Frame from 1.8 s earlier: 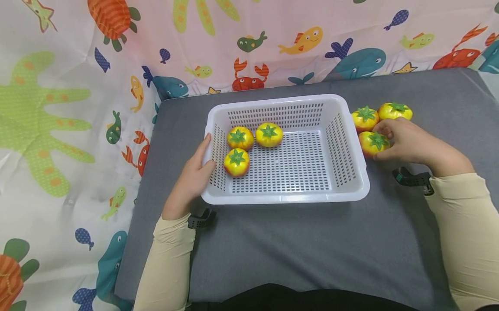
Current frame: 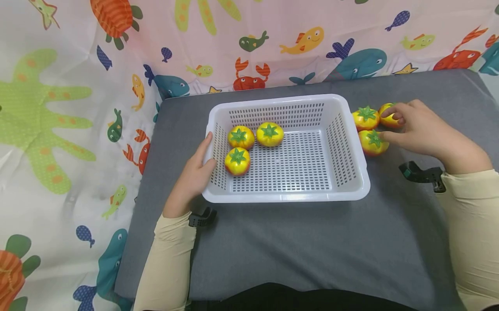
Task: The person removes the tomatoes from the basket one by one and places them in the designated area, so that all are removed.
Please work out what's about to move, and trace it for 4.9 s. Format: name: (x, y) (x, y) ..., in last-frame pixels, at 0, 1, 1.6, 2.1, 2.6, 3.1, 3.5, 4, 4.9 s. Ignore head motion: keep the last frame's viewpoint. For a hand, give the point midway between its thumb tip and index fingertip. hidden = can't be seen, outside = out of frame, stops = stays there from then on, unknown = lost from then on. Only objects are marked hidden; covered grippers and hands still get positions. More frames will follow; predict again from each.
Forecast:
right hand: (381, 128) (354, 112) (319, 111) (294, 112) (276, 118) (270, 125) (268, 132) (265, 138) (267, 145)

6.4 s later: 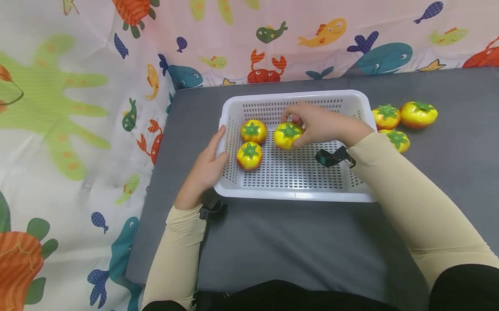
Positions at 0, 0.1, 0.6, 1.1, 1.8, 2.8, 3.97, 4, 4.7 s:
yellow toy tomato with green top: (288, 136) (289, 136) (292, 135) (300, 134) (323, 121) (372, 104) (405, 112) (405, 112) (428, 121)
right hand: (287, 137) (287, 137) (291, 137) (299, 135) (323, 122) (373, 105) (406, 112) (407, 112) (432, 121)

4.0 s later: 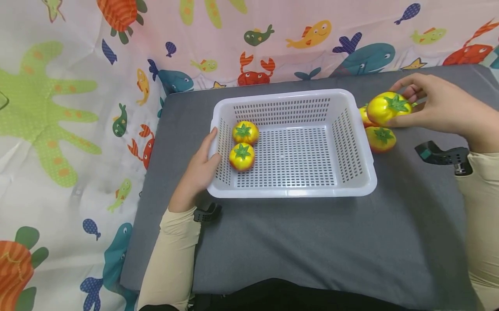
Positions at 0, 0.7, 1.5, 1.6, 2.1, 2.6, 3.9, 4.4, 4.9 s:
yellow toy tomato with green top: (388, 109) (410, 117) (417, 131) (416, 131) (413, 133) (409, 134) (406, 138) stops
right hand: (390, 109) (414, 117) (417, 130) (415, 131) (412, 133) (412, 134) (413, 125) (394, 119) (366, 113)

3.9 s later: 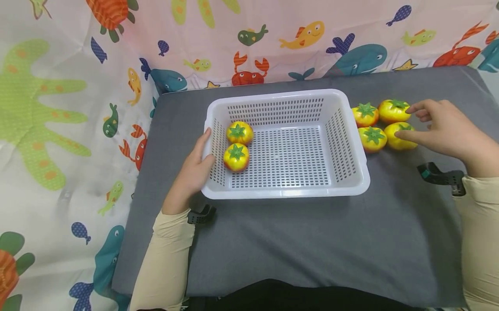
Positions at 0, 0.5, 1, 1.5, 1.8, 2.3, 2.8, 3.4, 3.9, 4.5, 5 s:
right hand: (405, 125) (386, 119) (359, 113) (339, 110) (327, 111) (310, 113) (291, 113) (273, 118) (250, 134) (238, 146) (236, 153)

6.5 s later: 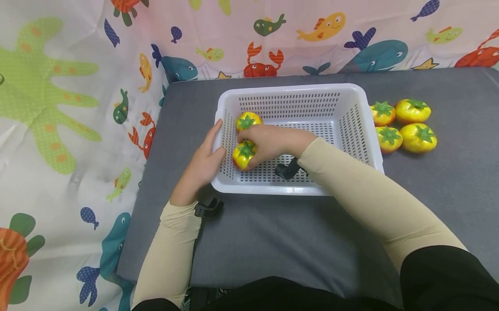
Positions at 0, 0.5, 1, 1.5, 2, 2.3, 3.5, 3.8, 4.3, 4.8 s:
yellow toy tomato with green top: (246, 155) (247, 152) (248, 150) (252, 145) (256, 142) (259, 140) (284, 140) (293, 139) (311, 130) (331, 133)
right hand: (243, 158) (244, 155) (246, 152) (248, 148) (253, 144) (257, 142) (281, 141) (290, 140) (309, 132) (328, 135)

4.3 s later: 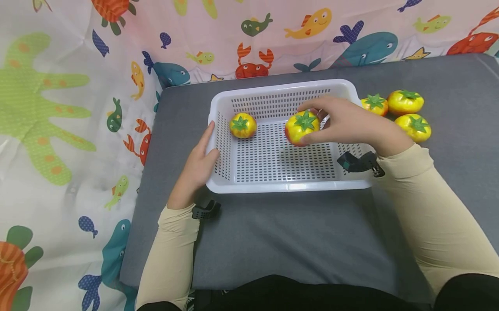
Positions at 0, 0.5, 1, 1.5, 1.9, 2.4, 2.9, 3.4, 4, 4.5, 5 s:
yellow toy tomato with green top: (302, 128) (322, 129) (344, 129) (369, 127) (389, 130) (396, 142) (393, 151) (392, 156) stops
right hand: (300, 129) (319, 131) (342, 129) (367, 128) (386, 128) (394, 141) (389, 151) (388, 157) (388, 158) (393, 157) (393, 151)

